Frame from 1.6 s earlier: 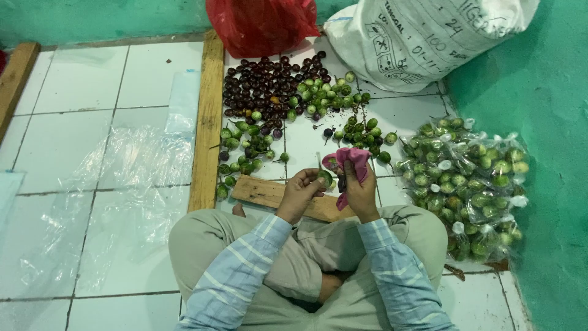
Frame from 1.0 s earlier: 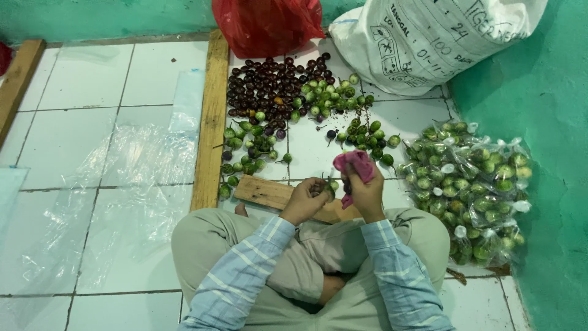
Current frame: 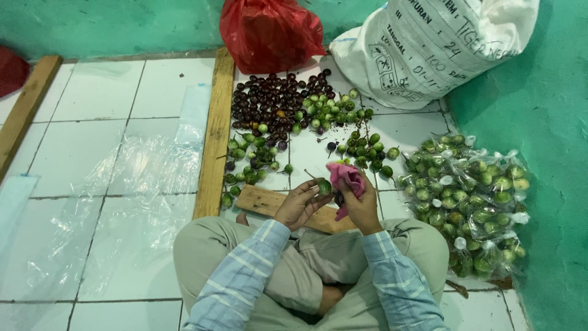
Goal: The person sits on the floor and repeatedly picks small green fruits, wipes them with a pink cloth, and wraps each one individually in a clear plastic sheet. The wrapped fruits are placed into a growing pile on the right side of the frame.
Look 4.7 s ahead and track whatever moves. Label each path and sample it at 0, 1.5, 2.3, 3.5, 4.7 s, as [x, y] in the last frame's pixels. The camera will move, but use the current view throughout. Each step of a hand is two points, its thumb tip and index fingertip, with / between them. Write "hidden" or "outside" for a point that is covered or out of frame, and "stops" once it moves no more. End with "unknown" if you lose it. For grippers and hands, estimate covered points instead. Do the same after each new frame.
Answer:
pink cloth: [345, 179] [324, 189] [320, 198] [355, 179] [309, 225]
small green fruit with long stem: [323, 187] hidden hidden [316, 195] [317, 198]
left hand: [320, 188]/[323, 181] [321, 189]/[320, 194] [316, 193]/[316, 193] [317, 198]/[312, 189] [288, 210]/[285, 200]
right hand: [339, 178]/[343, 165] [319, 204]/[321, 181] [318, 199]/[316, 181] [349, 179]/[352, 169] [318, 222]/[317, 215]

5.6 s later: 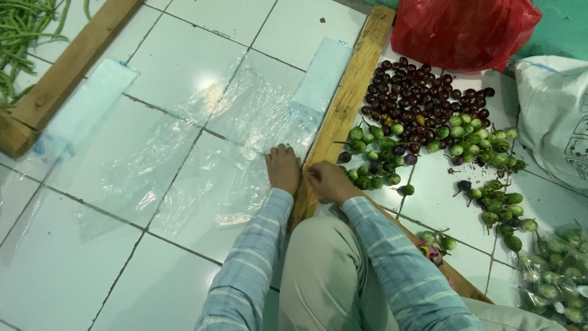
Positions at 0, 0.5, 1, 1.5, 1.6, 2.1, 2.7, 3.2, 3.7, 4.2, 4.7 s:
clear plastic bag: [276, 152] [319, 151] [423, 195] [533, 291] [537, 292] [503, 232] [483, 224] [478, 224] [468, 220] [464, 211] [460, 218]
small pale green fruit: [447, 243] [447, 243] [447, 243] [447, 243] [447, 243] [447, 243] [447, 243] [447, 243] [447, 243] [468, 236] [492, 225]
left hand: [298, 160]/[289, 152] [306, 155]/[313, 156] [415, 195]/[401, 175] [537, 272]/[525, 259] [536, 273]/[529, 255] [485, 237]/[496, 221] [473, 224]/[464, 211] [479, 214]/[471, 215] [458, 213]/[453, 211] [450, 205]/[445, 208] [460, 213]/[454, 219]
right hand: [307, 176]/[308, 170] [321, 157]/[335, 142] [446, 190]/[437, 190] [535, 309]/[544, 319] [529, 330]/[550, 315] [528, 238]/[522, 231] [494, 230]/[507, 235] [486, 227]/[493, 211] [443, 232]/[448, 226] [462, 235]/[462, 229] [483, 226]/[489, 214]

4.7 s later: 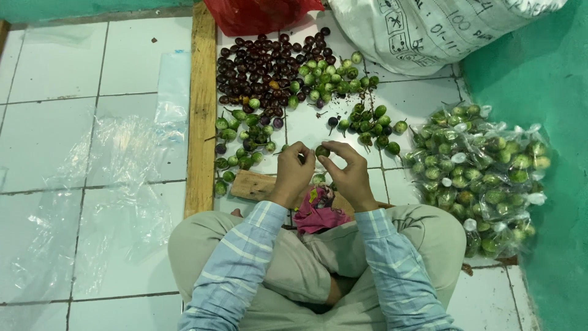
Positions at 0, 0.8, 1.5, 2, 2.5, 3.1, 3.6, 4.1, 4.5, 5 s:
clear plastic bag: [314, 156] [320, 158] [319, 159] [321, 159] [320, 157] [320, 156] [322, 157] [318, 163] [316, 170] [316, 169]
small green fruit with long stem: [319, 179] [319, 179] [319, 179] [319, 179] [316, 179] [333, 155] [323, 156] [320, 164] [318, 170] [316, 178]
small dark green fruit: [334, 186] [333, 169] [332, 148] hidden hidden hidden hidden hidden hidden hidden
right hand: [319, 156]/[322, 143] [334, 185]/[339, 183] [330, 155]/[334, 139] [323, 172]/[334, 171] [320, 170]/[327, 165] [340, 149]/[341, 147] [331, 146]/[330, 144] [324, 153]/[326, 147] [320, 158]/[319, 150] [324, 167]/[321, 155]

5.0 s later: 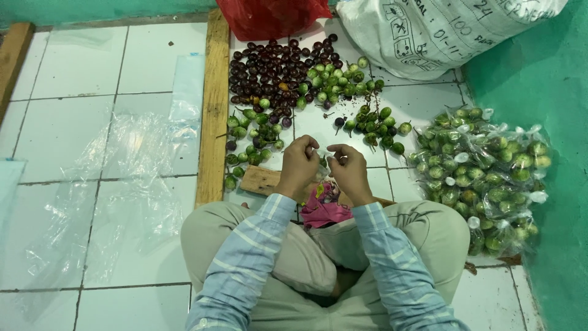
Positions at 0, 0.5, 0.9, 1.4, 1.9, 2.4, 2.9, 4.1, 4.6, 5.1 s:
clear plastic bag: [323, 163] [325, 161] [325, 161] [323, 155] [351, 163] [341, 168] [337, 180] [329, 193] [328, 171] [327, 171]
left hand: [313, 154]/[317, 151] [317, 158]/[320, 154] [320, 154]/[323, 152] [330, 175]/[331, 146] [342, 175]/[351, 174] [333, 169]/[338, 178] [332, 180]/[339, 183] [331, 178]/[336, 177] [328, 165]/[329, 163] [325, 165]/[328, 164]
right hand: [331, 160]/[328, 149] [337, 154]/[333, 149] [333, 158]/[331, 145] [334, 151]/[328, 148] [377, 134]/[384, 127] [348, 162]/[336, 141] [340, 169]/[342, 188] [328, 178]/[323, 176] [328, 180]/[325, 158] [332, 170]/[329, 159]

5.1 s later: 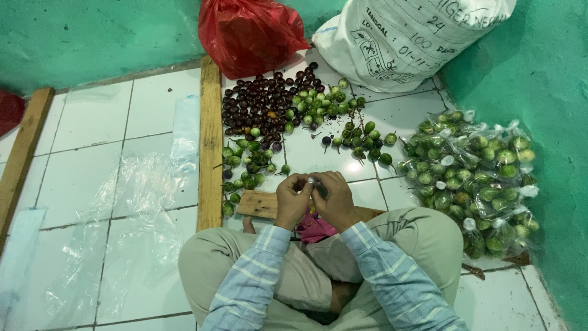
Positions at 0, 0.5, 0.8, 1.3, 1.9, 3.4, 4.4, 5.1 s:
pink cloth: [315, 228] [315, 228] [315, 228] [315, 228] [315, 228] [315, 228] [309, 231] [313, 196]
clear plastic bag: [311, 188] [313, 185] [311, 186] [306, 186] [324, 180] [532, 177] [523, 177] [523, 177]
left hand: [309, 183]/[312, 181] [316, 180]/[315, 178] [316, 178]/[316, 180] [297, 173]/[298, 176] [312, 174]/[316, 172] [501, 182]/[508, 167] [315, 212]/[315, 200] [314, 195]/[308, 190]
right hand: [314, 187]/[310, 177] [319, 181]/[316, 178] [319, 182]/[315, 180] [307, 191]/[308, 175] [328, 186]/[327, 170] [510, 182]/[550, 174] [316, 222]/[314, 195] [303, 216]/[320, 179]

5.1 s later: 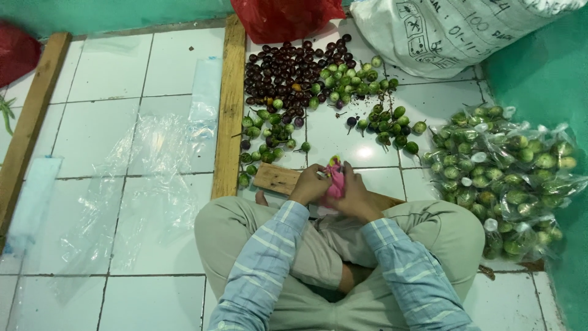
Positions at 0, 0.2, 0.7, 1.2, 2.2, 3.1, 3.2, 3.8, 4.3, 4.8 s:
pink cloth: [334, 181] [329, 189] [338, 185] [340, 186] [343, 165] [394, 144] [380, 150] [363, 156] [360, 160] [357, 168]
short wooden plank: [317, 190] [317, 190] [320, 201] [322, 203] [328, 200] stops
left hand: [335, 180]/[327, 173] [327, 175]/[327, 168] [320, 200]/[314, 187] [316, 182]/[314, 183] [294, 156]/[294, 157] [347, 153]/[349, 169] [348, 151]/[350, 167] [345, 153]/[350, 159] [338, 159]/[340, 163] [341, 155]/[340, 143]
right hand: [322, 199]/[342, 164] [317, 201]/[325, 177] [339, 186]/[344, 185] [339, 192]/[344, 184] [335, 161]/[339, 165] [376, 145]/[371, 151] [374, 149]/[369, 158] [363, 153]/[353, 157] [359, 161]/[358, 145] [343, 174]/[342, 177]

